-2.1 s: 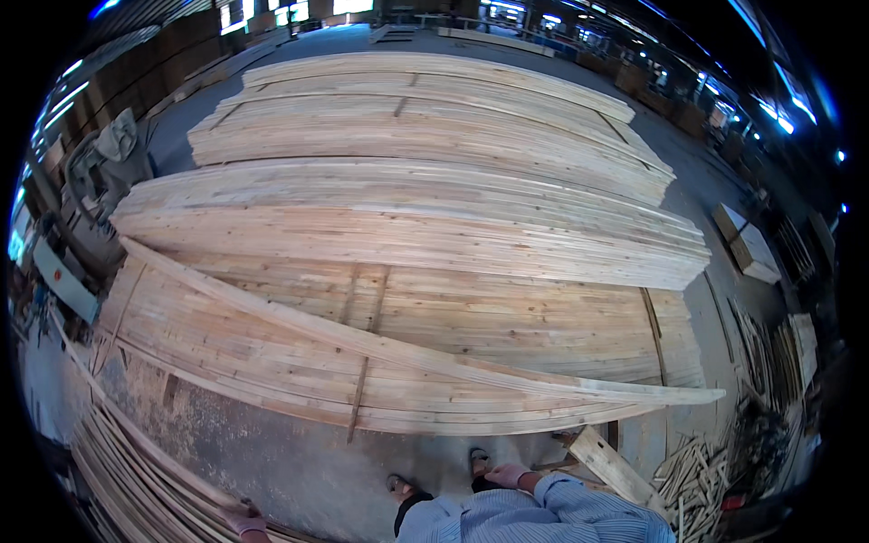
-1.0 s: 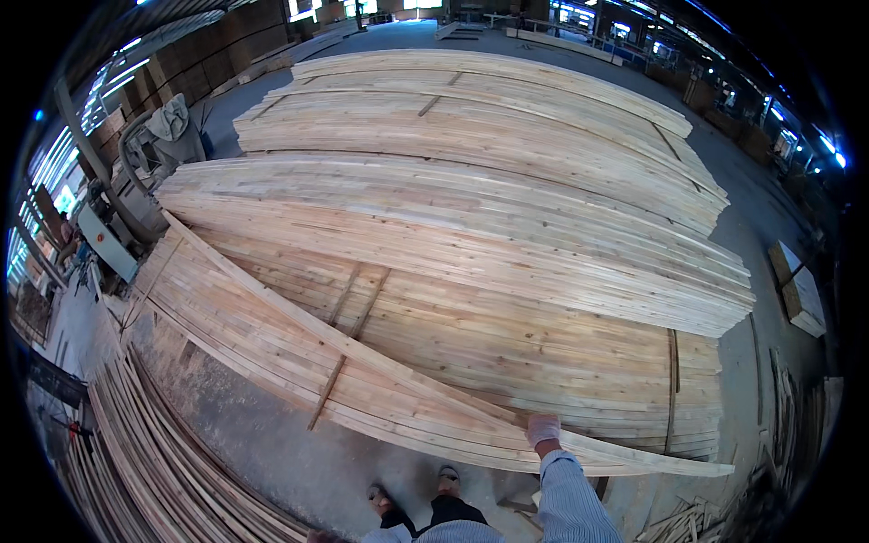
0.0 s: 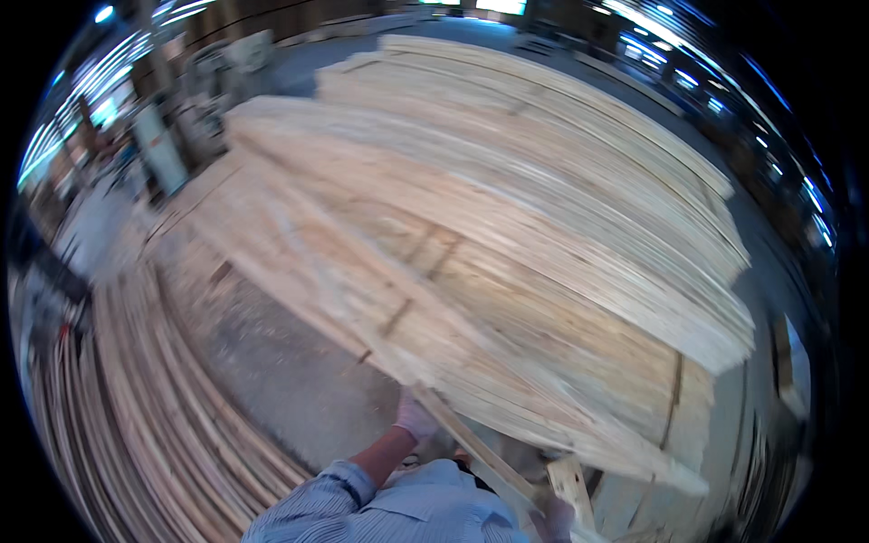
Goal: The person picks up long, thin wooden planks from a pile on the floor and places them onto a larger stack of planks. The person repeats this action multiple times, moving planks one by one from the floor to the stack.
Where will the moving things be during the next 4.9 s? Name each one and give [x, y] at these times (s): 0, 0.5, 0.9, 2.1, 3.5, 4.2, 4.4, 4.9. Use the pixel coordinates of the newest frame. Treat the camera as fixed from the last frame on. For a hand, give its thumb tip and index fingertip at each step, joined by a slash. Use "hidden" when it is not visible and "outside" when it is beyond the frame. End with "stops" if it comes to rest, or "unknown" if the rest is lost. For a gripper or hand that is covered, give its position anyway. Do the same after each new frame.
long thin wooden plank: [394, 364] [349, 355] [320, 380] [306, 428] [312, 454] [280, 424] [269, 431] [256, 419]
left hand: [407, 384]/[429, 389] [408, 419]/[422, 421] [409, 451]/[428, 449] [397, 477]/[408, 476] [399, 487]/[416, 492] [393, 495]/[411, 501] [416, 509]/[428, 516] outside/[482, 533]
right hand: [532, 508]/[542, 497] [555, 540]/[558, 536] [539, 521]/[542, 516] [540, 540]/[545, 533] outside [495, 531]/[498, 535] [499, 531]/[492, 532] outside

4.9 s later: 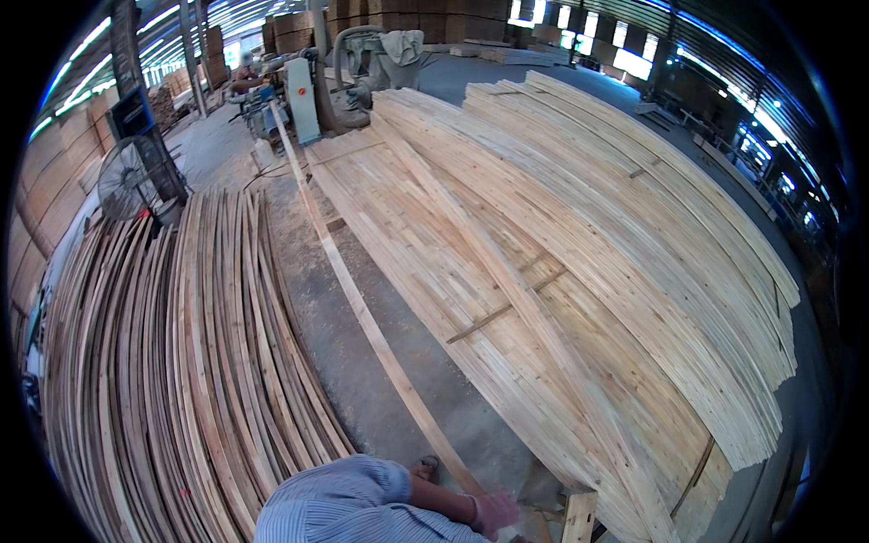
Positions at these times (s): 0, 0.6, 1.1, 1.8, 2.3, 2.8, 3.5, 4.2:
long thin wooden plank: [373, 333] [378, 323] [363, 292] [317, 208] [352, 195] hidden hidden hidden
long thin wooden plank: hidden hidden hidden hidden [570, 366] [574, 394] [520, 428] [441, 333]
left hand: [496, 530]/[514, 516] [488, 537]/[502, 531] [447, 462]/[451, 459] [363, 323]/[360, 320] [390, 424]/[390, 413] [420, 427]/[412, 424] [468, 401]/[468, 403] [455, 370]/[464, 378]
right hand: outside/[507, 542] outside [461, 461]/[454, 462] outside [533, 512]/[534, 517] [610, 427]/[614, 425] [557, 481]/[554, 481] [504, 525]/[514, 522]

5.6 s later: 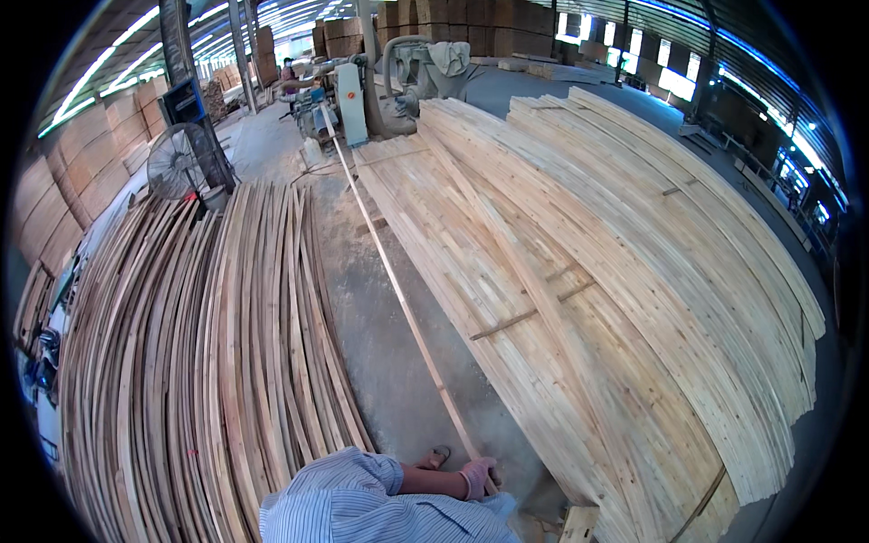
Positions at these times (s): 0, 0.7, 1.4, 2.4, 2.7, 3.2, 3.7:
long thin wooden plank: [418, 337] [434, 372] [416, 354] [406, 348] [403, 332] [431, 343] [436, 385]
left hand: [496, 464]/[496, 473] [519, 515]/[517, 515] [444, 383]/[446, 390] [413, 357]/[425, 372] [401, 332]/[415, 343] [448, 370]/[457, 377] [460, 421]/[463, 433]
right hand: outside outside outside outside outside [488, 494]/[500, 497] outside

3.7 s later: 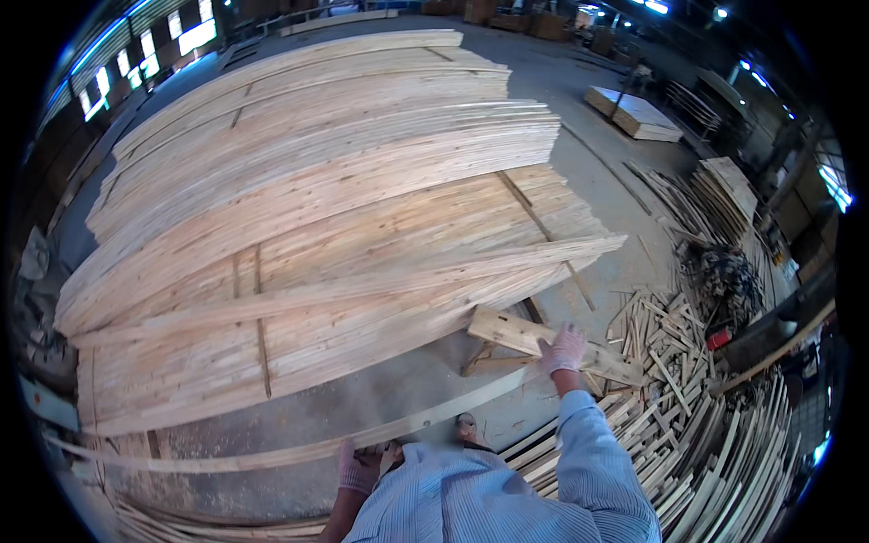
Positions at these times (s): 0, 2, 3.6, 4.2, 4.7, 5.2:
long thin wooden plank: hidden [389, 276] [392, 396] [270, 411] [262, 437] [239, 462]
left hand: [346, 439]/[360, 439] [305, 475]/[309, 470] [285, 381]/[304, 387] [354, 400]/[363, 398] [383, 405]/[389, 403] [305, 439]/[319, 426]
right hand: [543, 337]/[563, 325] [440, 305]/[448, 300] [472, 399]/[474, 385] [537, 383]/[539, 375] [555, 366]/[559, 361] [537, 364]/[539, 359]

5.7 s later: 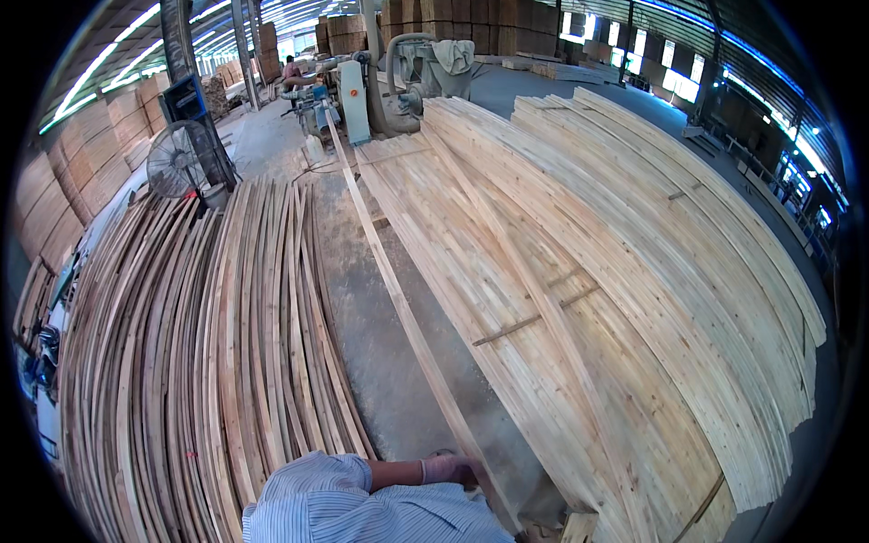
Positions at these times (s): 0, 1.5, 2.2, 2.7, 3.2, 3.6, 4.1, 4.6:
long thin wooden plank: [418, 346] [444, 349] [424, 298] [380, 222] [374, 185] [374, 185] hidden hidden
long thin wooden plank: hidden hidden hidden hidden hidden [590, 375] [572, 355] [555, 320]
left hand: [475, 461]/[485, 467] [453, 392]/[456, 406] [482, 452]/[487, 462] [428, 340]/[422, 355] [391, 295]/[402, 304] [433, 379]/[437, 392] [430, 410]/[435, 420] [465, 411]/[466, 419]
right hand: outside/[529, 541] [526, 509]/[533, 517] [482, 462]/[487, 460] [491, 479]/[491, 475] [516, 511]/[508, 515] [548, 513]/[554, 513] [608, 449]/[622, 444] [603, 460]/[609, 461]

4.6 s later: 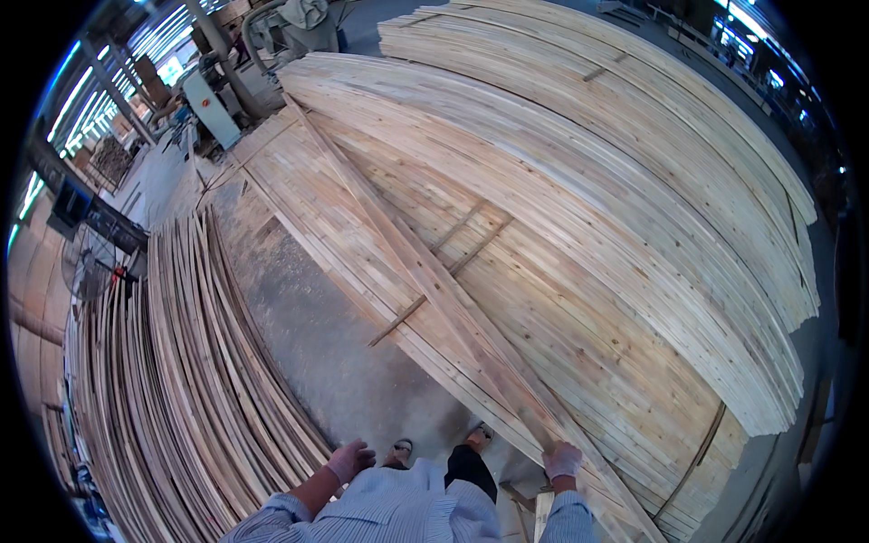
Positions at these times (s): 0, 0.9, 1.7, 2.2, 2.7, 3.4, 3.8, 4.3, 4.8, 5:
long thin wooden plank: [441, 299] [324, 342] [300, 359] [264, 380] [273, 381] [283, 355] [335, 443] [304, 406] [267, 371] [255, 358]
left hand: [360, 443]/[367, 448] [338, 371]/[355, 380] [372, 447]/[383, 455] [333, 438]/[347, 445] [353, 472]/[372, 474] [273, 383]/[291, 386] [362, 482]/[369, 496] [356, 473]/[370, 484] [364, 490]/[374, 493] [386, 501]/[394, 502]
right hand: [546, 453]/[555, 451] outside/[439, 542] outside outside [382, 526]/[405, 521] outside [403, 525]/[417, 526] outside [429, 523]/[438, 513] [401, 512]/[410, 499]

